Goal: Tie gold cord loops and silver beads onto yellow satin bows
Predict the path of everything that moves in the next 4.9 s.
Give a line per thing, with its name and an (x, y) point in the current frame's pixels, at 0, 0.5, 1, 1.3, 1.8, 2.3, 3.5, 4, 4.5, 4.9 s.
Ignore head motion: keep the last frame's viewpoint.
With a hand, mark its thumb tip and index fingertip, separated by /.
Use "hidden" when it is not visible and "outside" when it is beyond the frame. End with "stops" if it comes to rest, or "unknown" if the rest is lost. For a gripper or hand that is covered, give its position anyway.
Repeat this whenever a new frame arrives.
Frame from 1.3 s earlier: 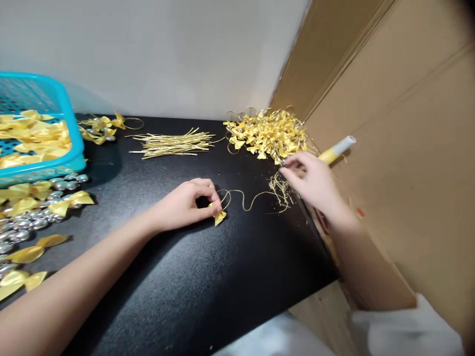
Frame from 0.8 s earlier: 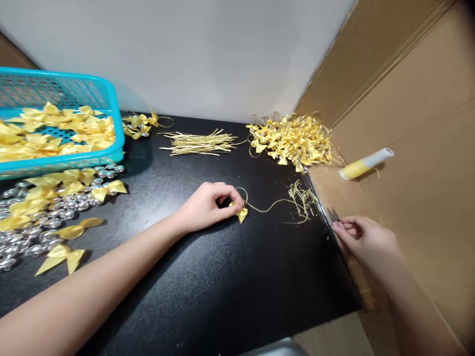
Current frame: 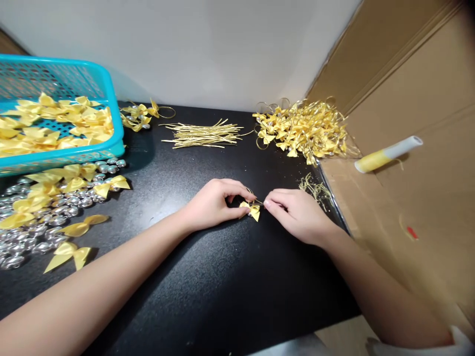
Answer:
yellow satin bow: (251, 210) (253, 209) (253, 210) (253, 211) (253, 211) (255, 212) (251, 207) (259, 201) (256, 196) (256, 201)
pink thread snips: (262, 204) (268, 203) (271, 202) (270, 202) (270, 203) (331, 171) (345, 198) stops
left hand: (251, 210)/(256, 203) (252, 210)/(256, 204) (251, 210)/(256, 206) (251, 210)/(256, 205) (251, 211)/(256, 206) (223, 164)/(232, 163) (249, 200)/(242, 203) (257, 193)/(249, 210) (256, 201)/(255, 213) (250, 205)/(246, 215)
right hand: (264, 200)/(269, 213) (265, 204)/(273, 210) (261, 201)/(269, 211) (261, 201)/(268, 212) (259, 201)/(268, 212) (332, 176)/(328, 179) (257, 199)/(256, 204) (261, 194)/(259, 199) (263, 195)/(261, 199) (260, 204)/(265, 208)

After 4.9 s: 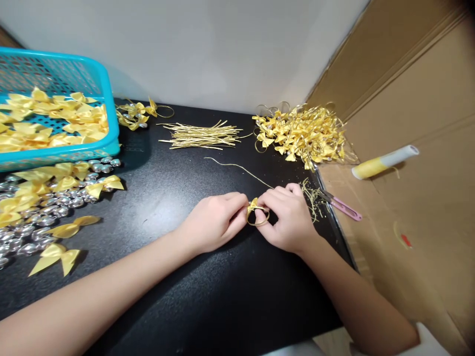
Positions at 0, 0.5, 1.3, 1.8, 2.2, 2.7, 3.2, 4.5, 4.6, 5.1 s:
pink thread snips: (341, 206) (341, 206) (341, 206) (341, 206) (341, 206) (341, 206) (333, 200) (279, 212) stops
left hand: (246, 209)/(242, 220) (250, 217)/(245, 219) (243, 204)/(240, 218) (241, 201)/(237, 218) (245, 198)/(237, 219) (247, 202)/(241, 201) (257, 211)/(254, 200) (258, 219)/(263, 207) stops
right hand: (257, 210)/(262, 214) (256, 208)/(263, 221) (258, 207)/(263, 223) (255, 210)/(264, 224) (267, 205)/(266, 219) (252, 204)/(255, 199) (312, 199)/(314, 192) (276, 215)/(271, 214) stops

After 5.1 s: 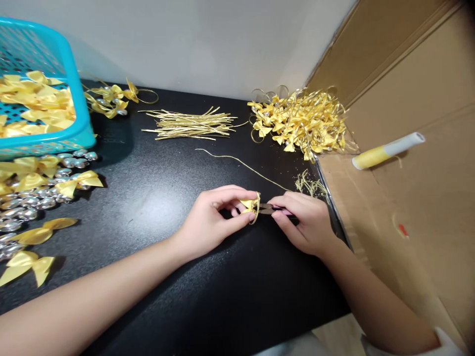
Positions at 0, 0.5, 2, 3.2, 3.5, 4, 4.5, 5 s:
yellow satin bow: (250, 206) (250, 207) (249, 209) (251, 205) (251, 206) (257, 208) stops
pink thread snips: (276, 210) (275, 211) (275, 213) (352, 212) (356, 215) (365, 220) stops
left hand: (256, 216)/(261, 201) (256, 215)/(261, 201) (257, 220)/(261, 206) (257, 218)/(260, 198) (254, 214)/(259, 195) (251, 207)/(244, 202) (253, 208)/(249, 218) (248, 206)/(249, 213)
right hand: (272, 212)/(268, 210) (271, 213)/(267, 212) (269, 214)/(266, 214) (347, 213)/(345, 208) (337, 214)/(337, 200) (265, 208)/(262, 215) (263, 210)/(260, 213) (260, 217)/(270, 206)

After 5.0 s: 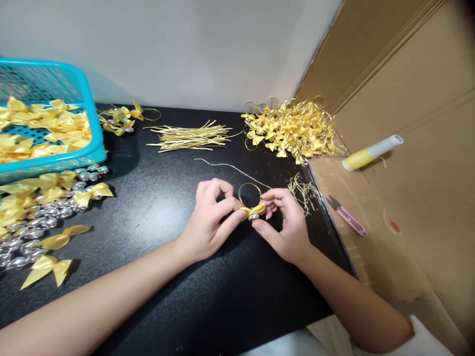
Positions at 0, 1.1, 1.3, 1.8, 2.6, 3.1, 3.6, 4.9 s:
left hand: (243, 209)/(243, 215) (246, 211)/(243, 206) (245, 212)/(243, 200) (248, 215)/(243, 208) (244, 215)/(248, 205) (242, 212)/(238, 213) (244, 208)/(246, 210) (83, 311)/(94, 307)
right hand: (254, 218)/(261, 207) (261, 215)/(253, 210) (267, 213)/(265, 208) (271, 205)/(268, 212) (256, 211)/(259, 220) (257, 211)/(262, 222) (258, 209)/(261, 219) (254, 180)/(254, 178)

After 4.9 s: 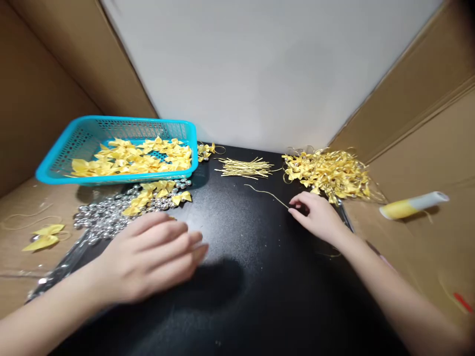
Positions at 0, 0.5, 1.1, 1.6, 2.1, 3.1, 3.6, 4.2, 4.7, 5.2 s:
long gold cord: (278, 200) (260, 191) (304, 220) (311, 225) (290, 233) (280, 241) (281, 244) (269, 245) (268, 246) (286, 239)
left hand: (183, 268)/(191, 267) (240, 228)/(239, 229) (265, 218)/(267, 216) (276, 243)/(270, 251) (271, 235)/(266, 243) (272, 244)/(271, 248) (272, 246)/(268, 250) (272, 236)/(270, 234) (272, 242)/(269, 244) (274, 244)/(268, 249)
right hand: (290, 209)/(290, 207) (265, 196)/(267, 193) (265, 208)/(265, 217) (272, 235)/(268, 226) (275, 234)/(276, 240) (277, 232)/(278, 236) (274, 233)/(275, 238) (273, 236)/(273, 242) (273, 237)/(272, 241) (275, 234)/(273, 234)

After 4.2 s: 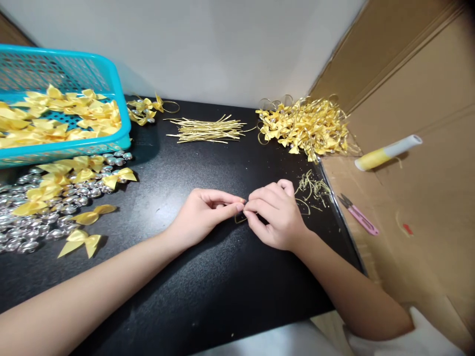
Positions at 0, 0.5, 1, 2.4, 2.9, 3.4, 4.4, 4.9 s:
long gold cord: (242, 220) (241, 221) (261, 210) (244, 214) (243, 211) (239, 218) (261, 217) (250, 221)
silver bead: hidden hidden hidden (243, 211) (242, 223) (238, 235) (242, 231) (239, 221)
left hand: (246, 209)/(245, 206) (246, 214)/(245, 217) (248, 217)/(243, 222) (243, 210)/(240, 218) (242, 221)/(241, 230) (240, 233)/(240, 240) (242, 230)/(239, 236) (246, 218)/(243, 207)
right hand: (247, 208)/(248, 214) (247, 209)/(247, 214) (248, 206)/(247, 207) (249, 200)/(242, 206) (243, 209)/(238, 212) (237, 225)/(236, 223) (239, 225)/(246, 227) (243, 204)/(249, 206)

